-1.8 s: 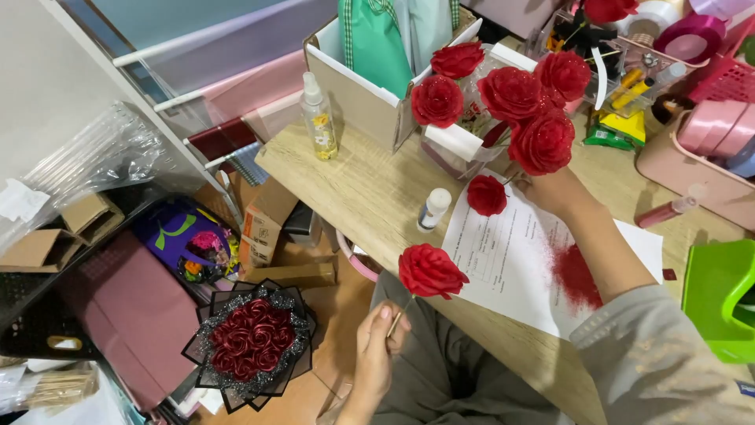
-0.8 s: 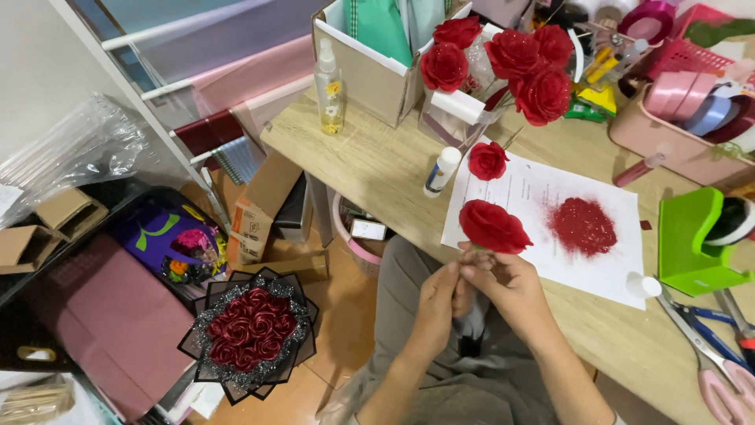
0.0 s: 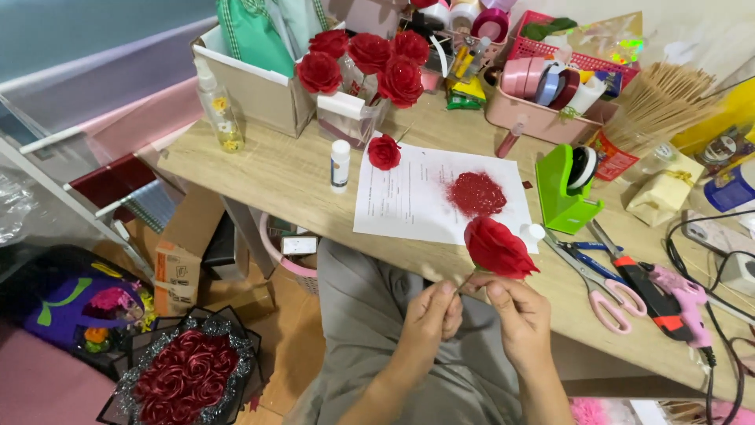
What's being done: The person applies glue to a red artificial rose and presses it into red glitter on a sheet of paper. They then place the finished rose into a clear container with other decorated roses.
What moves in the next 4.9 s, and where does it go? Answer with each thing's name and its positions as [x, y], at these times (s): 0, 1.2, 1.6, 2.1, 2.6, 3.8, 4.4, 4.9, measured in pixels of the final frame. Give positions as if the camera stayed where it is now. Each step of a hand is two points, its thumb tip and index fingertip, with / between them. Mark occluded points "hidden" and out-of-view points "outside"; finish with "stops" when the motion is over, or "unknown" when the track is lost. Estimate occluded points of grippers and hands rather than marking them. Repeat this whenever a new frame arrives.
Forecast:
red artificial rose: [498, 248] [298, 170] [349, 178] [427, 211] [375, 249] [311, 263] [343, 266] [414, 289]
white glue stick: [340, 166] [340, 166] [340, 166] [340, 166] [340, 166] [340, 166] [404, 207] [540, 265]
left hand: [451, 284]/[449, 314] [275, 228]/[309, 232] [316, 228]/[337, 241] [374, 242]/[385, 259] [381, 269]/[363, 224] [343, 269]/[316, 238] [368, 274]/[344, 236] [435, 299]/[404, 261]
right hand: [489, 285]/[472, 286] [431, 186]/[423, 211] [387, 222]/[380, 216] [390, 237]/[391, 230] [396, 276]/[402, 282] [362, 186]/[366, 164] [402, 214]/[396, 200] [544, 286]/[552, 252]

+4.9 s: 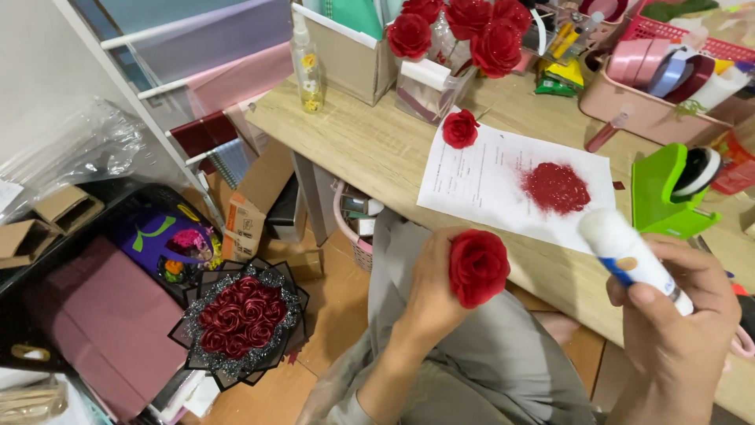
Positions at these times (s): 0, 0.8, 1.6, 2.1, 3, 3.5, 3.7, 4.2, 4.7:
red artificial rose: [478, 268] [481, 265] [494, 291] [486, 287] [488, 297] [478, 287] [480, 290] [482, 277] [483, 272]
white glue stick: [635, 264] [540, 294] [575, 301] [556, 306] [562, 294] [542, 313] [553, 294] [528, 311] [527, 317]
left hand: [499, 282]/[471, 237] [492, 271]/[483, 236] [519, 304]/[501, 264] [507, 302]/[504, 271] [506, 301]/[496, 276] [501, 296]/[495, 273] [501, 288]/[489, 267] [497, 295]/[495, 263] [484, 284]/[481, 269]
right hand: [636, 288]/[652, 252] [528, 302]/[533, 279] [550, 309]/[566, 285] [547, 321]/[550, 291] [538, 296]/[562, 272] [523, 332]/[529, 300] [528, 306]/[549, 274] [514, 333]/[515, 297] [507, 335]/[511, 302]

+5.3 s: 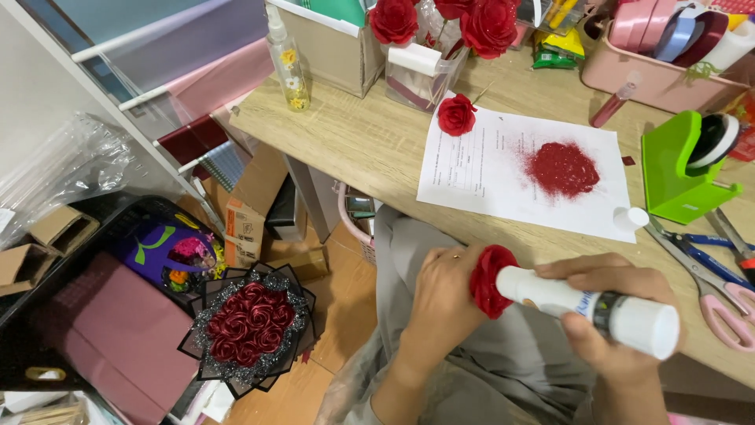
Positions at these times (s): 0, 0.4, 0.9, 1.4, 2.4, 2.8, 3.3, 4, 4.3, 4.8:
red artificial rose: [493, 280] [502, 275] [499, 279] [515, 304] [509, 296] [501, 288] [502, 278] [502, 285] [498, 287] [502, 280]
white glue stick: [585, 308] [539, 309] [544, 321] [569, 271] [599, 279] [562, 299] [556, 317] [548, 334] [541, 309] [541, 329]
left hand: [502, 292]/[494, 270] [505, 292]/[507, 280] [508, 297]/[506, 277] [500, 300]/[499, 308] [522, 291]/[518, 272] [510, 290]/[505, 270] [504, 297]/[497, 274] [499, 289]/[490, 286] [501, 292]/[501, 278] [504, 291]/[502, 276]
right hand: [565, 316]/[577, 284] [515, 324]/[522, 289] [519, 334]/[521, 301] [546, 272]/[563, 247] [577, 279]/[597, 252] [536, 305]/[549, 275] [529, 324]/[534, 292] [517, 344]/[522, 314] [513, 315]/[524, 288] [510, 339]/[517, 309]

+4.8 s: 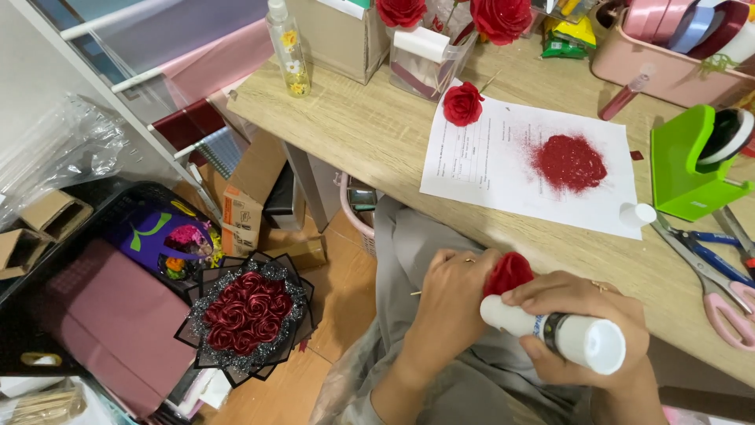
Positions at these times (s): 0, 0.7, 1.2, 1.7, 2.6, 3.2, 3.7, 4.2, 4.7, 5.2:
red artificial rose: [507, 276] [508, 297] [510, 301] [514, 302] [515, 303] [509, 303] [502, 284] [477, 267] [486, 274] [481, 273]
white glue stick: [550, 329] [560, 309] [563, 304] [577, 281] [570, 283] [561, 288] [601, 284] [598, 313] [567, 320] [574, 318]
left hand: [510, 287]/[507, 273] [511, 301]/[512, 276] [513, 295]/[510, 276] [523, 291]/[513, 271] [509, 281]/[505, 277] [502, 284]/[504, 281] [509, 285]/[512, 273] [503, 271]/[515, 273] [506, 277]/[517, 277] [498, 274]/[506, 274]
right hand: [517, 338]/[525, 308] [533, 319]/[546, 285] [536, 312]/[547, 282] [552, 284]/[568, 255] [540, 284]/[556, 257] [532, 291]/[548, 262] [576, 279]/[594, 257] [579, 319]/[585, 286] [541, 329]/[545, 295] [536, 315]/[549, 289]

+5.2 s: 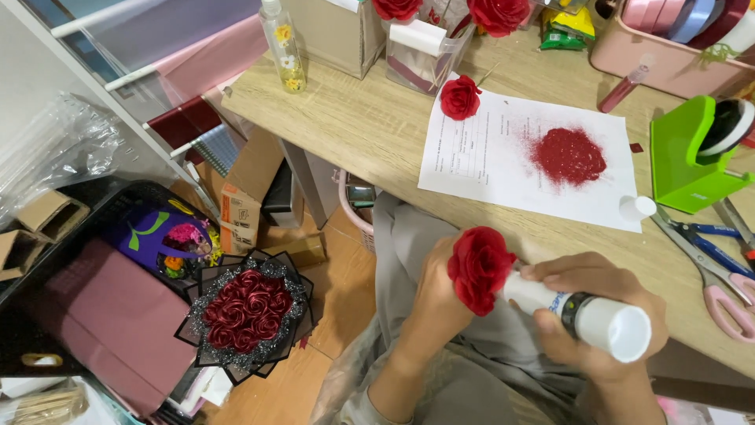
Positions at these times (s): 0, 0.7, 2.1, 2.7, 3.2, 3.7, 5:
red artificial rose: [480, 269] [476, 263] [489, 272] [483, 277] [484, 272] [494, 282] [492, 276]
white glue stick: [574, 314] [558, 325] [578, 330] [597, 319] [636, 335] [607, 292] [644, 332]
left hand: [497, 270]/[505, 270] [502, 268]/[504, 267] [511, 264]/[504, 254] [498, 279]/[498, 270] [492, 269]/[490, 261] [515, 278]/[502, 259] [503, 276]/[497, 253]
right hand: [536, 311]/[548, 285] [528, 324]/[545, 299] [550, 329]/[560, 302] [564, 320]/[587, 288] [626, 337]/[633, 310] [577, 285]/[593, 263] [628, 333]/[640, 306]

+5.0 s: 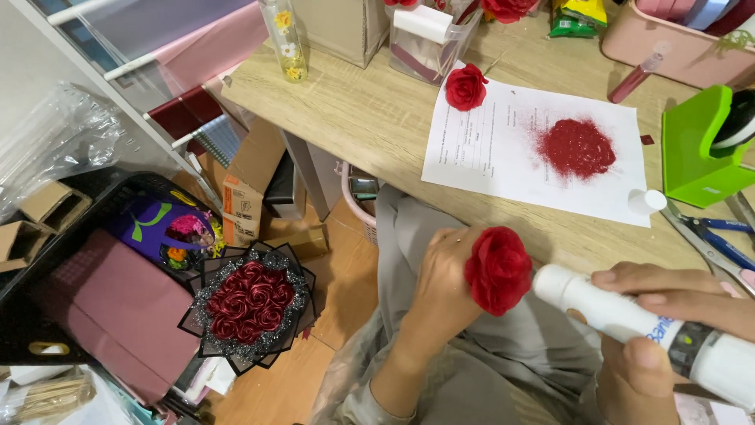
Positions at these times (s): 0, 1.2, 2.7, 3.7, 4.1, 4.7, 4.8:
red artificial rose: [498, 270] [520, 295] [512, 281] [514, 285] [503, 269] [492, 264] [491, 262]
white glue stick: [656, 331] [648, 317] [586, 315] [635, 308] [580, 325] [602, 318] [623, 321]
left hand: [510, 271]/[504, 247] [528, 294]/[525, 271] [532, 287]/[532, 258] [522, 289]/[527, 260] [504, 267]/[520, 245] [513, 268]/[506, 242] [518, 267]/[505, 243]
right hand: [640, 332]/[652, 304] [622, 323]/[629, 287] [562, 319]/[575, 289] [604, 315]/[622, 276] [549, 324]/[555, 296] [575, 319]/[582, 291] [599, 328]/[602, 290]

